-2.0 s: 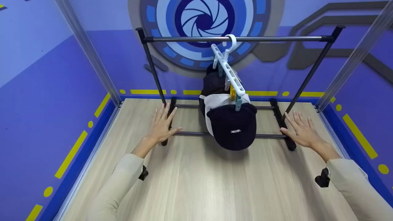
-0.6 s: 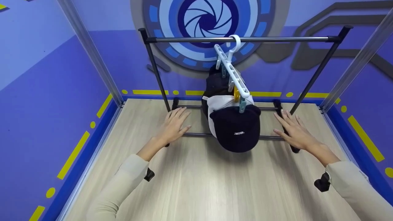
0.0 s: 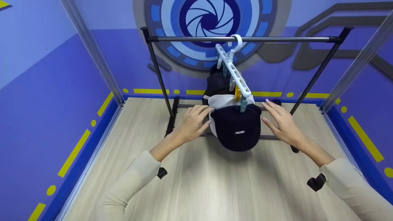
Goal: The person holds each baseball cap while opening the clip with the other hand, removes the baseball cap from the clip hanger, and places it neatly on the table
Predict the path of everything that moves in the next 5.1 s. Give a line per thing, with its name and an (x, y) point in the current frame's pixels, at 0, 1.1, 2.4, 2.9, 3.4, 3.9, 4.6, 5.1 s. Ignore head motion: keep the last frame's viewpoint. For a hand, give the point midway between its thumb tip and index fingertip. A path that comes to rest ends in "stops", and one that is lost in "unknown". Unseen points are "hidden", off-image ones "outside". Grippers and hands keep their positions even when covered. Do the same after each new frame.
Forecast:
navy cap with white R: (237, 128) (240, 131) (235, 134) (234, 137) (225, 143) (217, 146) (205, 153) (201, 154)
left hand: (215, 117) (239, 112) (237, 116) (234, 118) (234, 125) (226, 129) (210, 135) (201, 139)
right hand: (265, 114) (246, 101) (245, 100) (243, 101) (243, 104) (246, 103) (260, 105) (268, 110)

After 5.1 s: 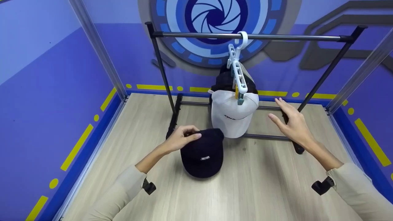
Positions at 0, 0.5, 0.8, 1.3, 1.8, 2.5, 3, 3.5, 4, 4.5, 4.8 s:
navy cap with white R: (203, 153) (192, 149) (194, 149) (193, 150) (189, 150) (186, 152) (187, 157) stops
left hand: (203, 138) (195, 135) (190, 133) (182, 134) (177, 133) (172, 136) (172, 125) (211, 107) (232, 99) (235, 100) (237, 101)
right hand: (274, 110) (274, 113) (276, 116) (279, 116) (284, 116) (289, 117) (288, 115) (269, 108) (252, 94) (245, 91) (244, 89)

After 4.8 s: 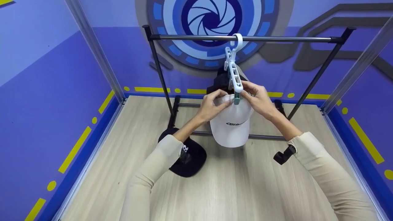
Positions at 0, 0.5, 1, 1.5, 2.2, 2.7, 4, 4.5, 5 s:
white cap with black lettering: (231, 121) (231, 122) (231, 123) (224, 131) (221, 138) (214, 146) (201, 150) (197, 150) (194, 152)
left hand: (233, 102) (234, 101) (234, 103) (234, 111) (231, 120) (224, 126) (193, 135) (184, 138) (178, 142)
right hand: (239, 89) (238, 88) (239, 88) (239, 89) (247, 91) (262, 102) (281, 112) (281, 116) (284, 121)

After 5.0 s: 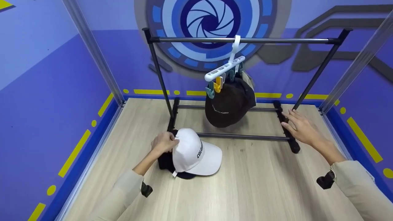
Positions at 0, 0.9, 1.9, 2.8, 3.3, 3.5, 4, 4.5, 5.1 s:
white cap with black lettering: (195, 153) (205, 152) stops
brown cap with white lettering: (225, 106) (225, 106) (227, 110) (230, 115) (230, 115) (229, 116) (230, 117) (229, 122) (223, 128)
white clip hanger with colored clips: (226, 68) (226, 68) (226, 68) (230, 70) (231, 70) (230, 70) (232, 71) stops
left hand: (179, 144) (201, 117) (217, 96) (228, 98) (231, 99) (230, 98) (231, 99) (233, 101) (233, 109)
right hand: (283, 121) (277, 121) (258, 103) (236, 82) (233, 79) (233, 80) (235, 80) stops

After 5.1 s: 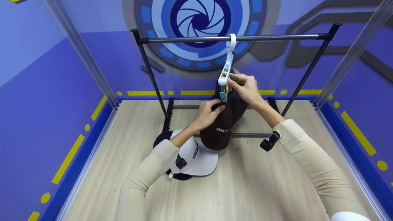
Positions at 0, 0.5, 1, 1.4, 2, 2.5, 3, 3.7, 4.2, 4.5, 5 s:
brown cap with white lettering: (217, 128) (216, 128) (215, 130) (215, 132) (218, 140) (213, 144) (209, 150) (209, 155) stops
gray-blue Colorado cap: (236, 107) (236, 107) (236, 107) (236, 107) (236, 107) (236, 107) (236, 107) (236, 107) (236, 107) (232, 97) (232, 101)
white clip hanger with colored clips: (226, 69) (226, 69) (216, 63) stops
left hand: (226, 108) (225, 109) (224, 111) (224, 115) (225, 121) (211, 124) (202, 130) (196, 129) (214, 90) (224, 82) (224, 85)
right hand: (229, 80) (231, 80) (247, 82) (259, 90) (267, 97) (268, 99) (269, 102) (268, 104) (263, 105) (262, 103) (249, 91)

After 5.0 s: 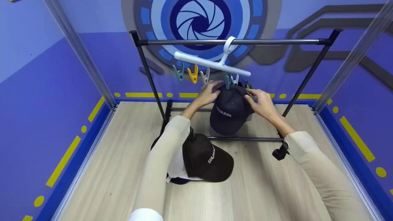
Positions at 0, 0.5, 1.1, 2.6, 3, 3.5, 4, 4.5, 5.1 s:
gray-blue Colorado cap: (230, 110) (230, 111) (223, 114) (224, 125) (222, 125) (226, 129) (227, 143) (223, 161) (217, 157)
left hand: (223, 89) (225, 94) (226, 94) (231, 106) (232, 105) (237, 104) (240, 114) (234, 132) (221, 132)
right hand: (248, 95) (236, 80) (229, 79) (233, 81) (250, 85) (269, 91) (286, 101) (286, 109) (284, 113)

